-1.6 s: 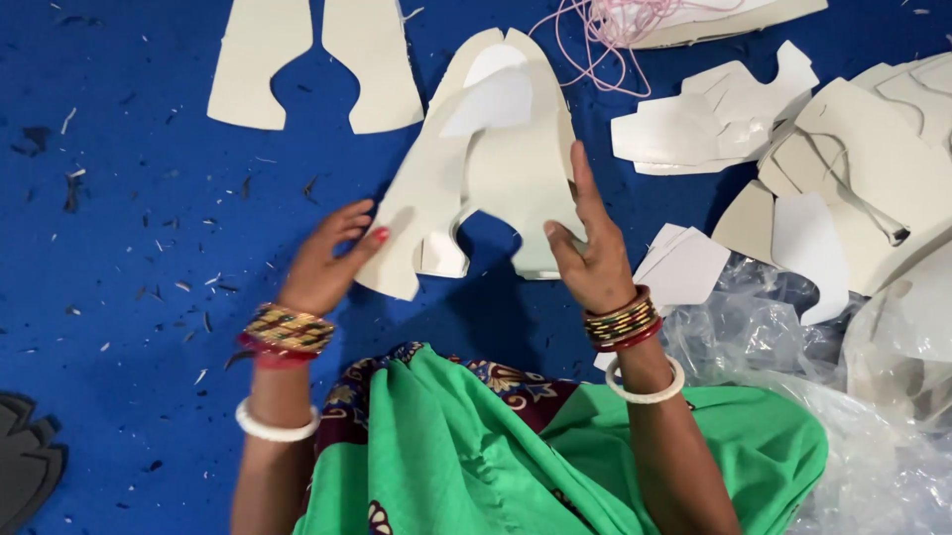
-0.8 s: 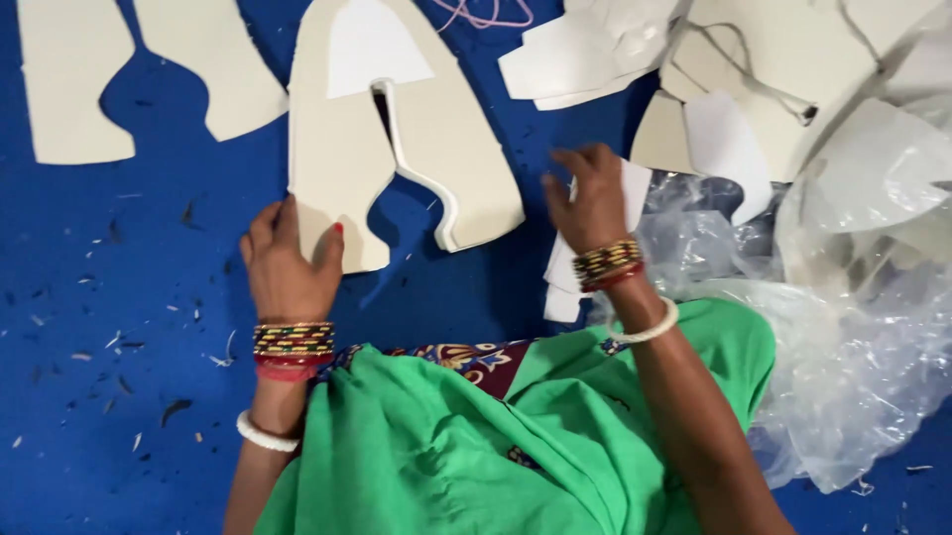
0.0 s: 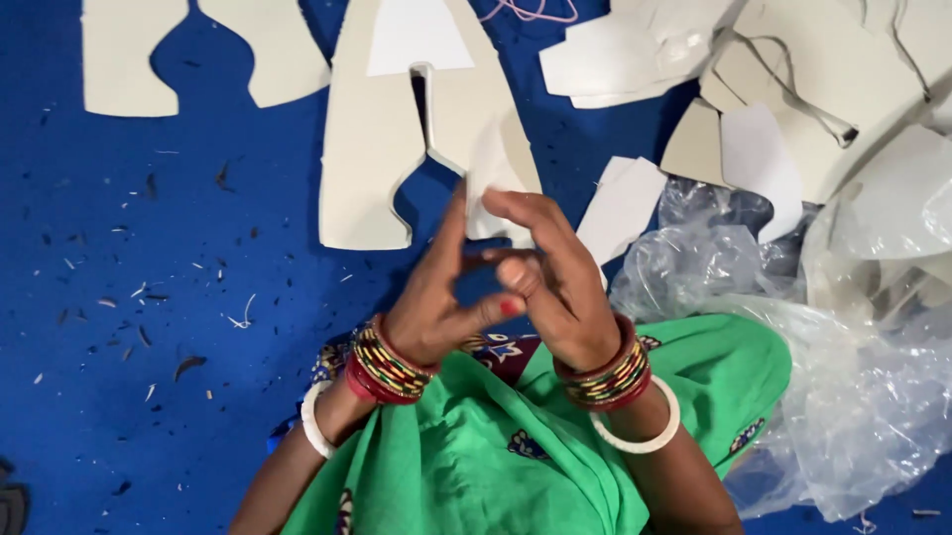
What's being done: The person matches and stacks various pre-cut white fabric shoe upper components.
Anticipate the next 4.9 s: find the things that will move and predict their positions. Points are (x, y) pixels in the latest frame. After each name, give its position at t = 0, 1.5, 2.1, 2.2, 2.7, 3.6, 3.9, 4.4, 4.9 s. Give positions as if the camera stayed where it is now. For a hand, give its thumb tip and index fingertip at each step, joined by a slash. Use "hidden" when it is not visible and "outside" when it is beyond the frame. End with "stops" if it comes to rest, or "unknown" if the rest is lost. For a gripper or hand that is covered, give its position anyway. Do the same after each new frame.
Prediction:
white curved fabric side piece: (498, 201) (473, 139) stops
left hand: (519, 302)/(480, 174) (391, 105)/(428, 64) (395, 106)/(428, 65) (397, 106)/(430, 64) (405, 110)/(432, 65) (431, 103)/(422, 54) (429, 101)/(419, 51) (428, 100)/(421, 49) (448, 121)/(413, 37)
right hand: (520, 247)/(528, 201) (475, 132)/(497, 108) (476, 134)/(495, 106) (477, 133)/(496, 105) (475, 129)/(497, 98) (491, 208)/(504, 146) (494, 200)/(494, 178) (484, 198)/(488, 174) (475, 209)/(468, 163)

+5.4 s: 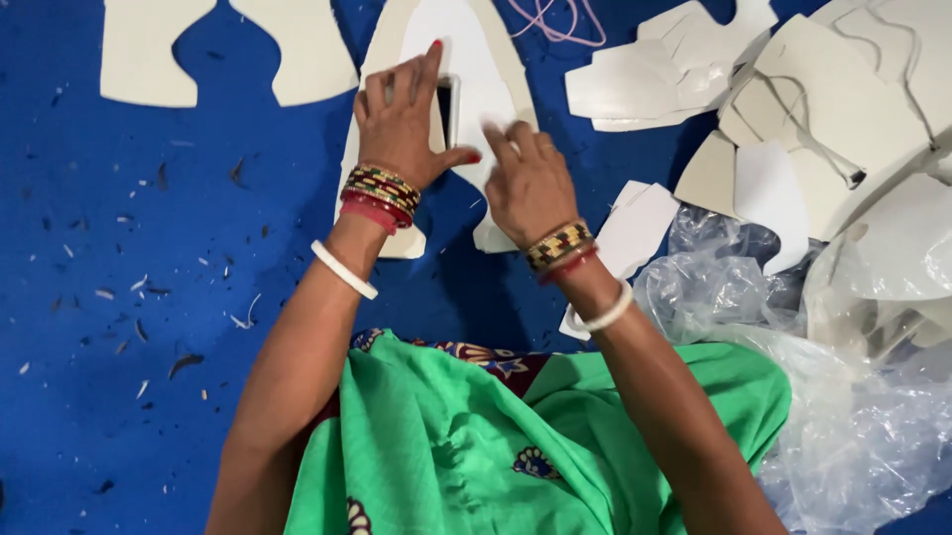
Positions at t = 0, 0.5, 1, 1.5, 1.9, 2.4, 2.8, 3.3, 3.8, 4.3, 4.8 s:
white curved fabric side piece: (640, 82) (640, 82) (640, 82) (640, 82) (640, 82) (640, 82) (640, 82) (640, 82) (621, 105) (592, 137) (440, 174)
left hand: (476, 163)/(439, 47) (472, 155)/(462, 69) (473, 162)/(460, 72) (473, 161)/(464, 72) (470, 162)/(458, 87) (413, 105)/(418, 62) (309, 137)/(316, 88) (316, 178)/(312, 137) (331, 179)/(329, 138) (383, 189)/(373, 140) (428, 209)/(401, 138)
right hand: (492, 182)/(483, 126) (478, 152)/(477, 83) (493, 108)/(493, 74) (493, 119)/(491, 71) (496, 132)/(501, 89) (550, 156)/(568, 104) (549, 123)/(508, 132) (622, 122)/(652, 67) (630, 110)/(644, 97) (593, 164)/(607, 158) (494, 211)/(494, 186)

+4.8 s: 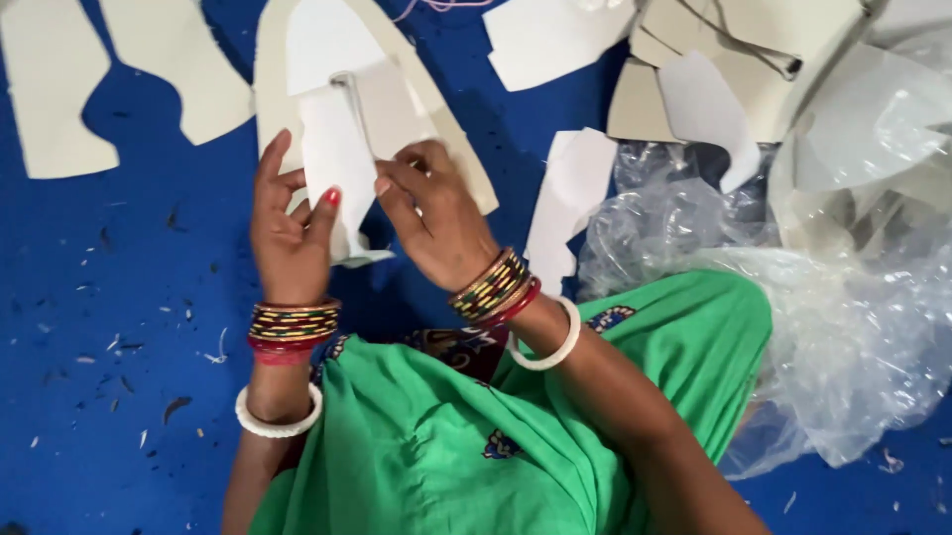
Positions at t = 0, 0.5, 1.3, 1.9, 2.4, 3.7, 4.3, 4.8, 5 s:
cream U-shaped shoe upper with white toe patch: (107, 45) (107, 45) (107, 45) (107, 45) (107, 45) (107, 45) (107, 45) (86, 12) (59, 30)
white curved fabric side piece: (339, 163) (322, 168) (321, 168) stops
left hand: (341, 200)/(288, 140) (311, 179)/(292, 131) (320, 180)/(300, 135) (324, 178)/(301, 133) (342, 246)/(314, 183) (417, 257)/(351, 191) (84, 128)/(4, 98) outside outside
right hand: (384, 185)/(380, 160) (377, 129)/(373, 79) (386, 108)/(372, 81) (354, 137)/(318, 93) (343, 153)/(321, 102) (340, 150)/(328, 99) (334, 80)/(337, 42) (373, 38)/(357, 44) (431, 63)/(360, 99)

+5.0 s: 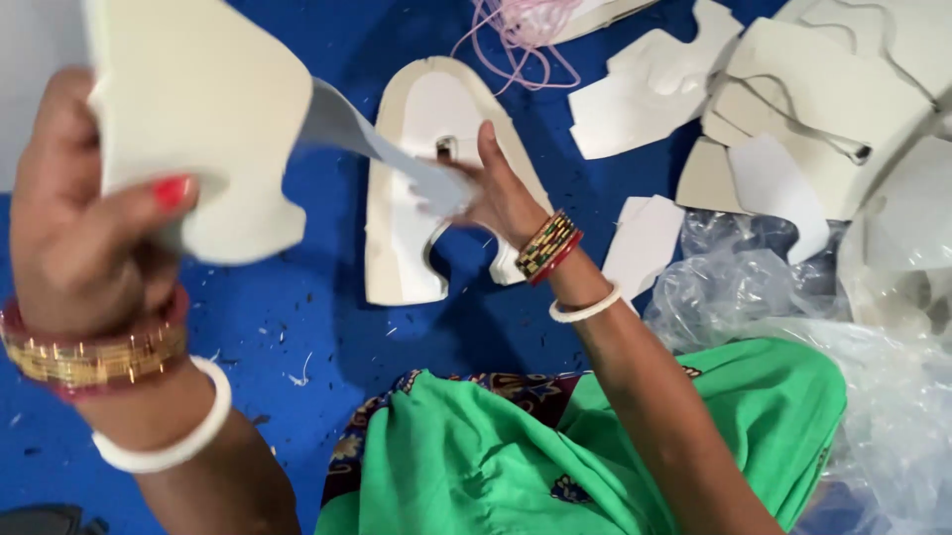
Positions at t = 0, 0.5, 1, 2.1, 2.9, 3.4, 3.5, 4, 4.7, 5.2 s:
cream U-shaped shoe upper with white toe patch: (260, 97) (430, 211) (434, 200) (429, 190) stops
white curved fabric side piece: (640, 250) (640, 250) (640, 250) (640, 250) (644, 267) (598, 223) (552, 234) (456, 220) stops
left hand: (193, 192)/(175, 119) (343, 281)/(332, 252) (379, 292)/(351, 256) (449, 270)/(385, 211) (579, 357)/(584, 303) (572, 380)/(574, 322) (517, 354)/(524, 347) (397, 199)/(412, 155) (398, 207)/(418, 163) (403, 206)/(424, 162)
right hand: (492, 135)/(426, 160) (503, 180)/(489, 169) (504, 183)/(506, 142) (596, 297)/(635, 253) (694, 244)/(682, 224) (624, 223)/(627, 189) (573, 224)/(572, 194) (480, 208)/(487, 189) (475, 203)/(485, 184) (472, 203)/(483, 183)

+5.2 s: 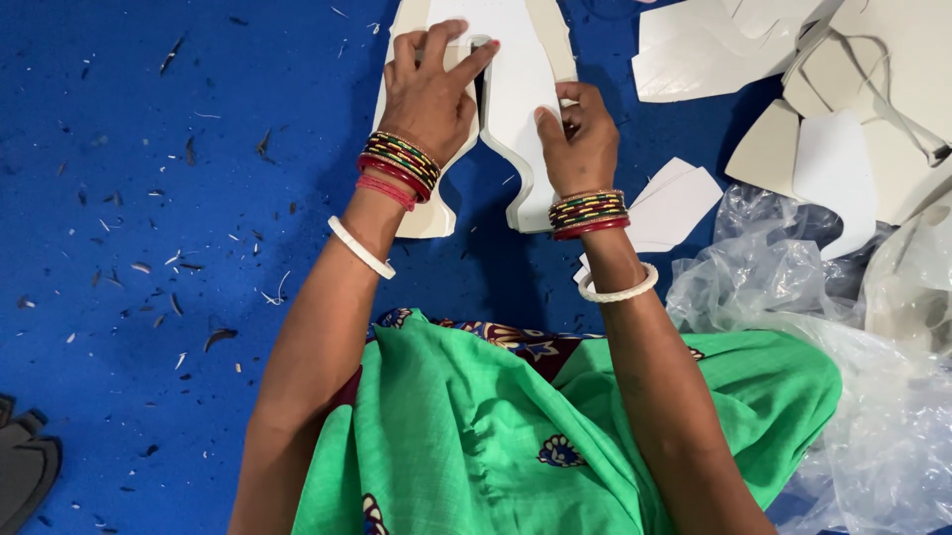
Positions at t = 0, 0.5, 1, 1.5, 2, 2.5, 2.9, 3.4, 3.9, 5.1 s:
white curved fabric side piece: (707, 45) (707, 45) (707, 45) (707, 45) (707, 45) (707, 45) (707, 45) (691, 97) (736, 74) (454, 129)
left hand: (457, 97)/(498, 45) (498, 103)/(488, 39) (500, 107)/(489, 43) (498, 107)/(490, 40) (492, 112)/(500, 45) (480, 115)/(495, 63) (415, 124)/(396, 57) (419, 129)/(407, 69) (534, 193)/(551, 139) (464, 153)/(460, 84)
right hand: (540, 112)/(558, 89) (539, 193)/(571, 109) (550, 203)/(542, 190) (536, 200)/(540, 173) (490, 158)/(528, 99) (545, 76)/(539, 43) (721, 96)/(738, 37) (717, 124)/(738, 109) (781, 74)/(813, 13) (533, 109)/(538, 46)

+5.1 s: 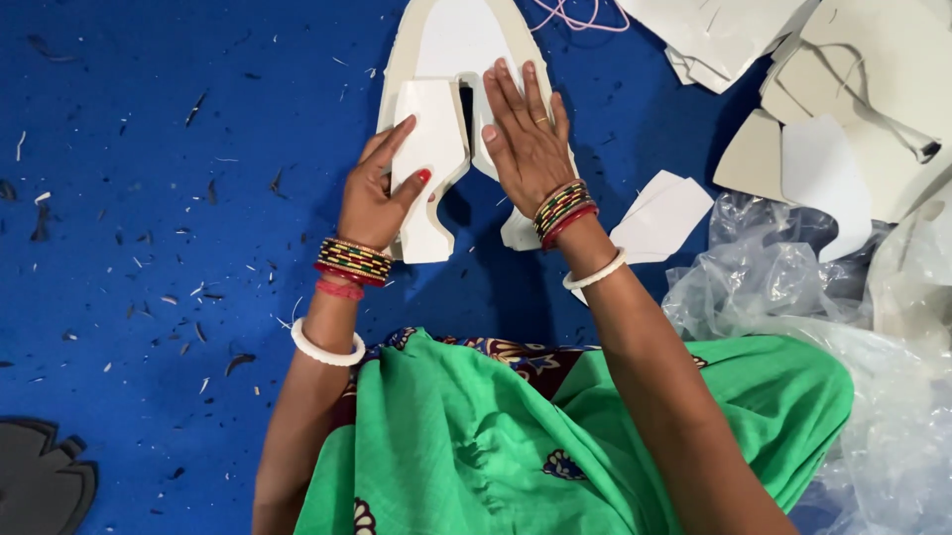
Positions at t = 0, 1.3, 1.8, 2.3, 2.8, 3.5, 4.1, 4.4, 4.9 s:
left hand: (428, 177)/(416, 115) (435, 174)/(420, 117) (436, 174)/(419, 117) (433, 174)/(416, 117) (434, 175)/(418, 117) (422, 235)/(414, 203) (431, 236)/(418, 211) (428, 250)/(403, 229) (486, 172)/(437, 101)
right hand: (489, 131)/(491, 73) (505, 122)/(484, 76) (504, 118)/(490, 77) (502, 132)/(470, 64) (448, 155)/(439, 97) (452, 147)/(446, 86) (454, 148)/(446, 86) (448, 154)/(443, 89) (480, 126)/(454, 99)

